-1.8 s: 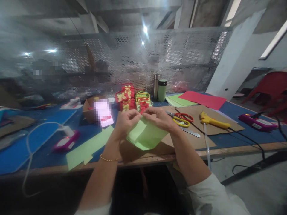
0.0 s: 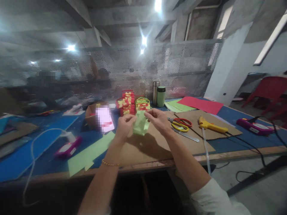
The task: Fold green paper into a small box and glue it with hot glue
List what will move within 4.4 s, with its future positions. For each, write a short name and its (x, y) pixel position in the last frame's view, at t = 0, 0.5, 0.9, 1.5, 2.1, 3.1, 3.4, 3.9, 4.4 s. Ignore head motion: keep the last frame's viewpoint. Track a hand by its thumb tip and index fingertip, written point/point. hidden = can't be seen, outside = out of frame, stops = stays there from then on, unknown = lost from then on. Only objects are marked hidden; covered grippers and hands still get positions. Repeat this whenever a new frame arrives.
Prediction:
left hand: (137, 118)/(137, 120) (139, 119)/(139, 120) (138, 119)/(139, 120) (140, 118)/(142, 120) stops
right hand: (144, 113)/(146, 116) (143, 117)/(144, 117) (143, 118)/(145, 119) (145, 111)/(150, 123) (146, 117)/(148, 121) (146, 119)/(148, 121) (147, 120)/(148, 121) (145, 118)/(143, 118) (147, 119)/(143, 120)

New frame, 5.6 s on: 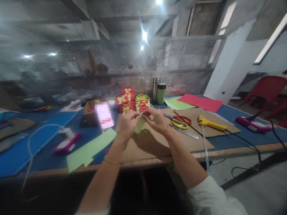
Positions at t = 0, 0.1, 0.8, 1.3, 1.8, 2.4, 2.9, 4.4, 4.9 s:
folded green paper box: (140, 124) (140, 124) (141, 125) (141, 127) (142, 129) (139, 117) (140, 120) (142, 127) (142, 131)
left hand: (140, 116)/(141, 116) (139, 116)/(141, 116) (138, 114)/(140, 115) (141, 116)/(141, 117) (141, 116)/(141, 119) (127, 107)/(126, 111) (129, 109)/(128, 112) (134, 110)/(134, 110) (138, 116)/(138, 118)
right hand: (143, 116)/(142, 117) (143, 116)/(143, 116) (142, 115)/(141, 114) (143, 114)/(144, 117) (143, 115)/(144, 119) (161, 99)/(156, 101) (147, 109)/(145, 114) (144, 110)/(147, 116) (141, 114)/(142, 117)

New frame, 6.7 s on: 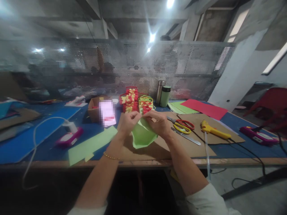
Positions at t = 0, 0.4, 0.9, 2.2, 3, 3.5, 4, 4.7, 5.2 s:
right hand: (145, 117)/(141, 120) (145, 116)/(146, 119) (144, 116)/(148, 121) (145, 115)/(148, 121) (146, 116)/(149, 120) (144, 116)/(147, 120) (142, 116)/(145, 120) (144, 119)/(146, 122) (146, 116)/(147, 120)

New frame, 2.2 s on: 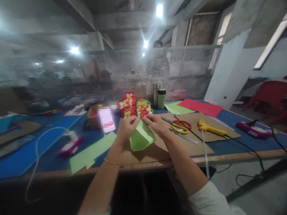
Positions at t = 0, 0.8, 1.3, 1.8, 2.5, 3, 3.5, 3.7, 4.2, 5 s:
right hand: (142, 119)/(145, 124) (142, 120)/(146, 123) (141, 120)/(144, 124) (139, 121)/(142, 124) (141, 123)/(143, 126) (142, 120)/(144, 124) (141, 122)/(145, 126) (141, 122)/(145, 126) (142, 123)/(145, 126) (143, 125)/(145, 127)

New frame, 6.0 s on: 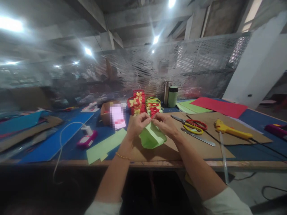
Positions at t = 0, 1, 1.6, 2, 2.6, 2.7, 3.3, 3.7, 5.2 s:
folded green paper box: (152, 136) (151, 124) (148, 129) (148, 128) (150, 120) (152, 120) (153, 123) (153, 125) (151, 125)
left hand: (152, 119)/(149, 122) (150, 114)/(148, 115) (150, 118)/(148, 120) (146, 116)/(145, 119) (147, 115)/(144, 110) (149, 116)/(146, 114) (151, 117)/(149, 118) (151, 117)/(150, 119) (150, 116)/(151, 115)
right hand: (153, 121)/(156, 124) (153, 115)/(153, 119) (151, 118)/(145, 116) (151, 118)/(150, 119) (153, 113)/(155, 117) (153, 112)/(156, 116) (154, 114)/(155, 118) (154, 114)/(158, 117) (153, 116)/(153, 118)

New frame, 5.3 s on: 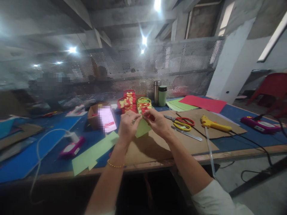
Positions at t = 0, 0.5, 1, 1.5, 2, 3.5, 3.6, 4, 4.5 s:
folded green paper box: (143, 127) (144, 131) (143, 133) (144, 133) (137, 118) (156, 134) (156, 135) (160, 140) (166, 144)
yellow hot glue gun: (213, 124) (213, 124) (213, 124) (213, 124) (213, 124) (213, 124) (213, 124) (212, 123) (219, 119)
left hand: (140, 117)/(142, 117) (140, 117)/(141, 117) (140, 117)/(141, 119) (140, 118)/(141, 120) (127, 111)/(129, 112) (150, 125)/(148, 125) (149, 125)/(147, 124) (149, 132)/(149, 129) (154, 137)/(158, 136)
right hand: (143, 116)/(143, 118) (143, 117)/(143, 120) (143, 118)/(144, 121) (144, 117)/(145, 121) (142, 115)/(142, 122) (196, 131)/(187, 124) (203, 131)/(194, 125) (209, 125)/(207, 121) (220, 121)/(211, 122)

